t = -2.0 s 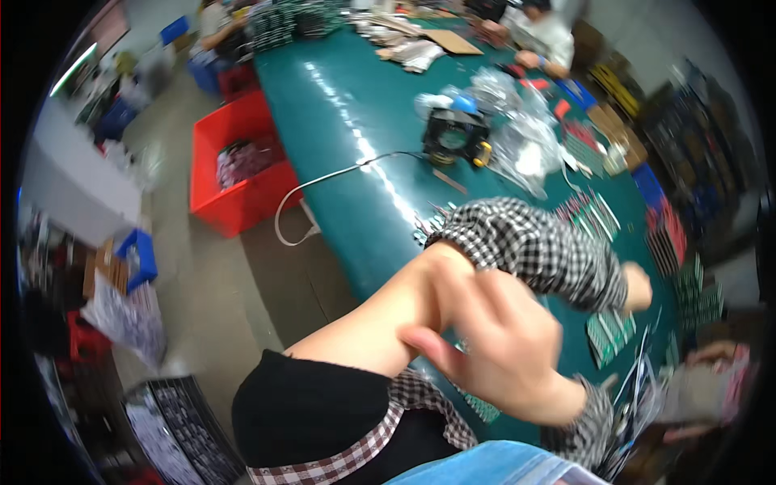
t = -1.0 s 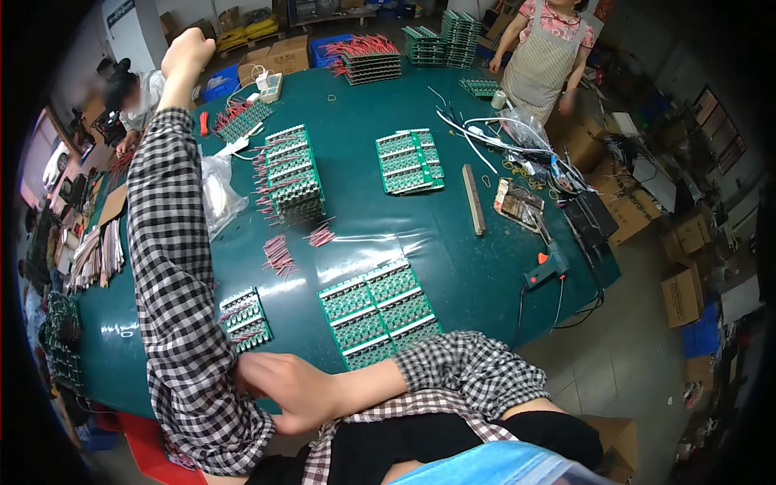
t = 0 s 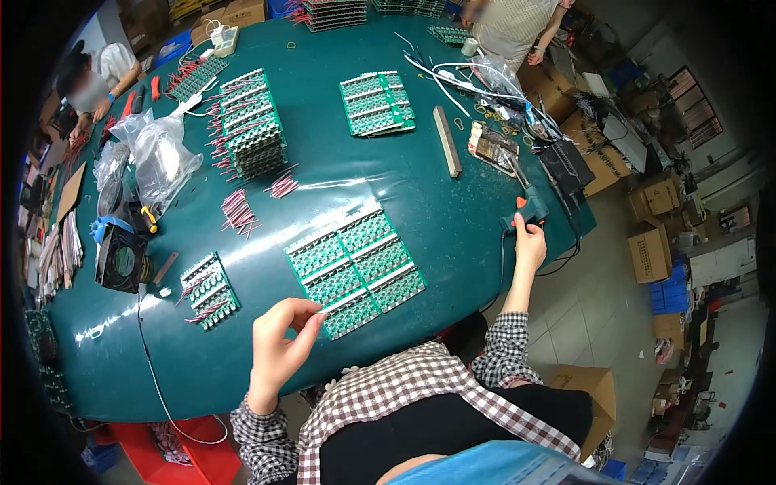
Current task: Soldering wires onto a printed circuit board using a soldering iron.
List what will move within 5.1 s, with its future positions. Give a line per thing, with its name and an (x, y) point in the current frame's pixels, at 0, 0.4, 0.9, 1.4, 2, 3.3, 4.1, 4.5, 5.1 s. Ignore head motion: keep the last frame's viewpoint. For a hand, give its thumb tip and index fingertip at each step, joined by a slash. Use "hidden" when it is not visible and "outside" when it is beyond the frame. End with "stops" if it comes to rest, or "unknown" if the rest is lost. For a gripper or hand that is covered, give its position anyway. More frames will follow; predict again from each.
green soldering gun with orange trigger: (533, 209) (539, 197) (552, 203) (349, 264) (328, 267) (400, 236) (396, 237) (363, 234) (346, 238)
green six-section circuit board panel: (355, 268) (355, 268) (355, 268) (355, 268) (355, 268) (377, 260) stops
left hand: (320, 318)/(315, 310) (360, 302)/(355, 297) (362, 308)/(357, 299) (348, 259)/(348, 247) (329, 249)/(338, 247) (343, 292)/(327, 268) (252, 225)/(245, 223) (299, 268)/(298, 266) (318, 262)/(314, 261)
right hand: (521, 212)/(532, 224) (522, 203)/(528, 218) (551, 215)/(545, 208) (454, 263)/(440, 261) (433, 280)/(424, 276) (478, 233)/(463, 236) (480, 235)/(466, 235) (461, 241)/(446, 239) (439, 258)/(428, 254)

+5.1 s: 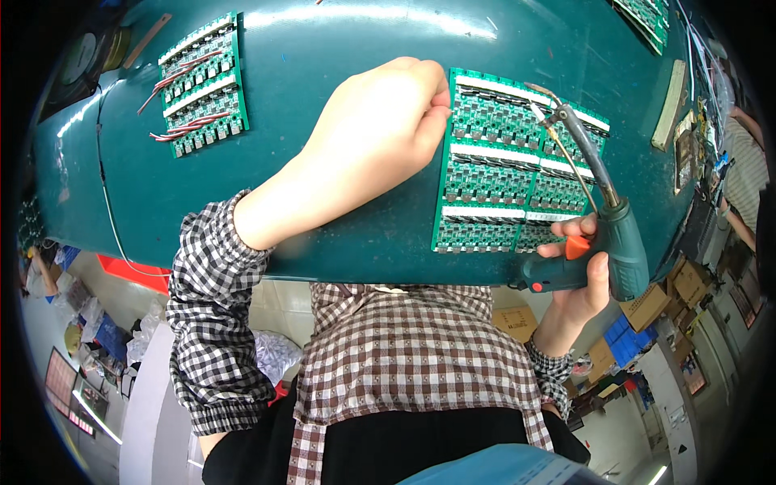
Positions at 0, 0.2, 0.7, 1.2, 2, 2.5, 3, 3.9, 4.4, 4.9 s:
green soldering gun with orange trigger: (623, 246) (617, 247) (599, 252) (590, 256) stops
right hand: (603, 259)/(584, 218) (595, 261)/(578, 217) (575, 267)/(564, 228) (564, 265)/(551, 235) (548, 264)/(541, 245) (549, 262)/(540, 244) (546, 261)/(537, 244) (546, 262)/(540, 242) (550, 263)/(544, 240) (551, 266)/(543, 244)

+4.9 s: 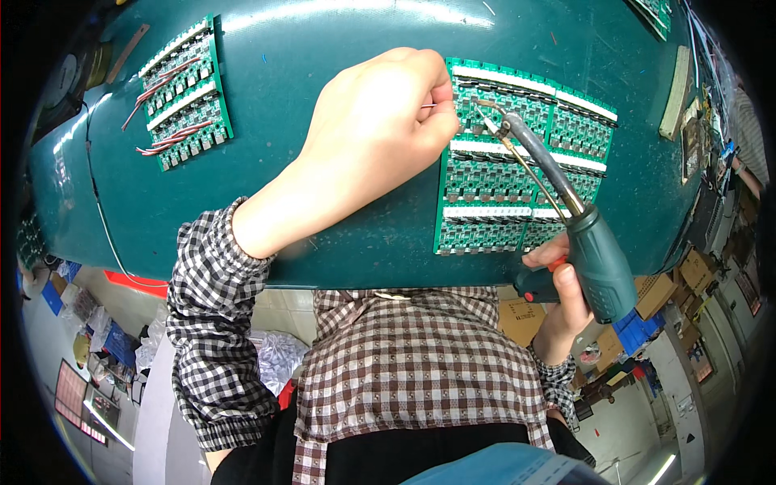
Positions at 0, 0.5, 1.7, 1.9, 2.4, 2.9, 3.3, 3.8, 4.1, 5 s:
green soldering gun with orange trigger: (598, 258) (599, 251) (600, 262) (598, 263) (593, 263) (591, 262) (592, 262) (619, 263) (701, 292) (668, 260)
short red and white wire: hidden hidden (422, 114) (425, 115) (427, 114) (425, 113) (426, 112) (419, 114) (413, 111) (397, 103)
right hand: (563, 268)/(554, 243) (568, 255)/(558, 232) (569, 274)/(563, 226) (565, 275)/(557, 230) (554, 272)/(544, 246) (553, 274)/(542, 251) (553, 272)/(544, 247) (594, 268)/(582, 231) (696, 262)/(691, 249) (671, 257)/(664, 242)

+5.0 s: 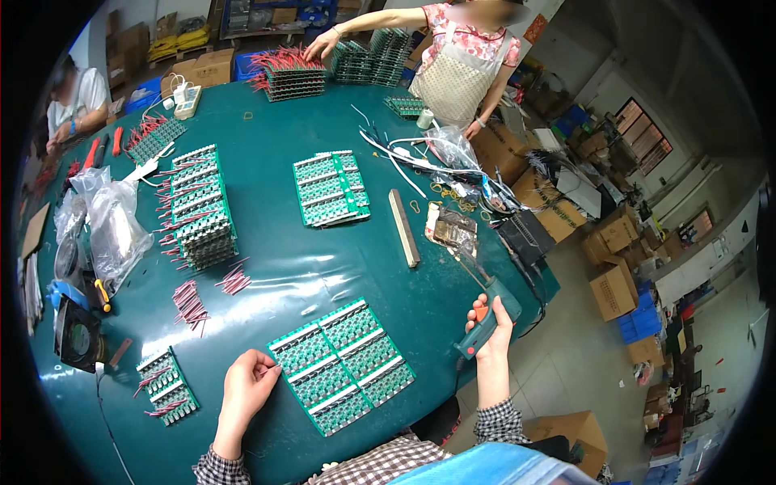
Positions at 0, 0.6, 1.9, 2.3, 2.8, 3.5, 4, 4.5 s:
green soldering gun with orange trigger: (501, 301) (505, 302) (467, 311) (531, 295) (488, 293) (526, 265) (505, 268) (546, 286)
left hand: (271, 371)/(264, 367) (360, 352)/(353, 336) (373, 256)/(378, 260) (325, 326)/(323, 315) (245, 357)/(240, 348) (247, 353)/(242, 343) (244, 353)/(240, 344) (250, 352)/(246, 342)
right hand: (499, 297)/(485, 299) (499, 307)/(479, 301) (456, 321)/(434, 314) (509, 297)/(500, 291) (498, 302)/(495, 278) (513, 265)/(509, 265) (489, 275)/(498, 267) (530, 289)/(522, 286)

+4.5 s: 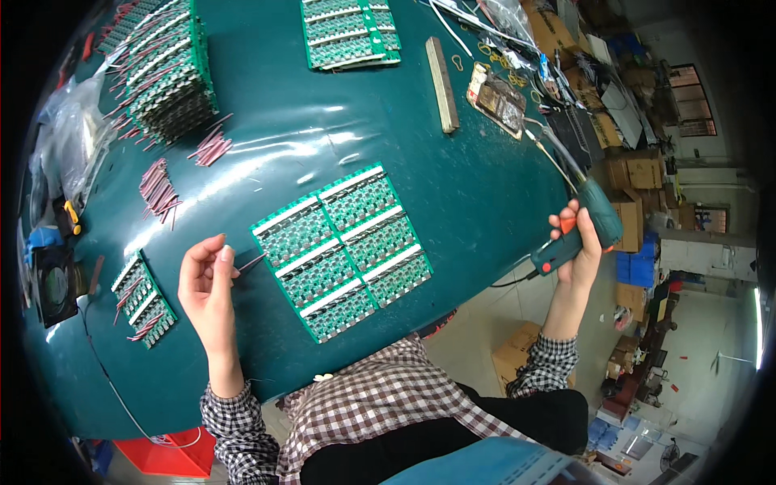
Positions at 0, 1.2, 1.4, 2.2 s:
green soldering gun with orange trigger: (598, 213) (543, 219) (472, 226) (400, 252)
left hand: (223, 254)/(218, 240) (251, 275)/(244, 260) (240, 270)/(235, 251) (215, 246)/(230, 236)
right hand: (580, 210)/(570, 201) (527, 225)/(500, 208) (454, 250)/(418, 227) (388, 280)/(365, 261)

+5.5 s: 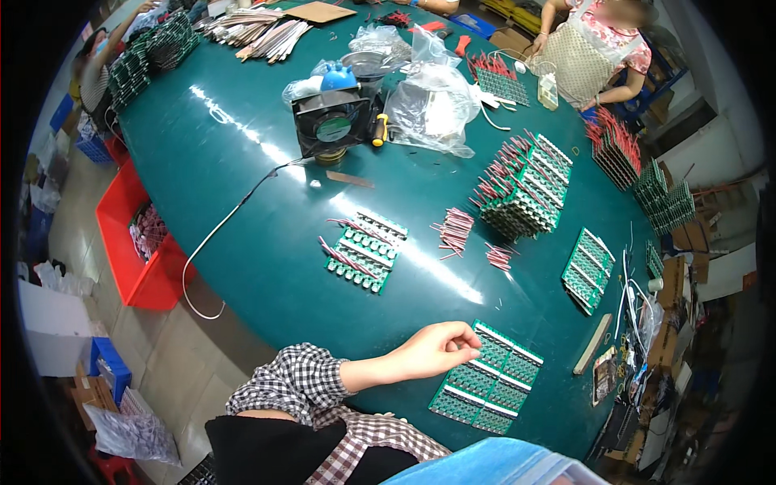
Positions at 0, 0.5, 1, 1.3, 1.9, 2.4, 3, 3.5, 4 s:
green soldering gun with orange trigger: hidden (623, 443) (586, 436) (574, 418) (566, 415) (566, 415) (544, 411) stops
left hand: (475, 354)/(473, 348) (472, 341)/(470, 333) (457, 330)/(456, 318) (450, 319)/(453, 302) (458, 340)/(457, 335) (457, 330)/(455, 328) (457, 335)/(455, 330) (456, 333)/(455, 329) (461, 343)/(457, 337)

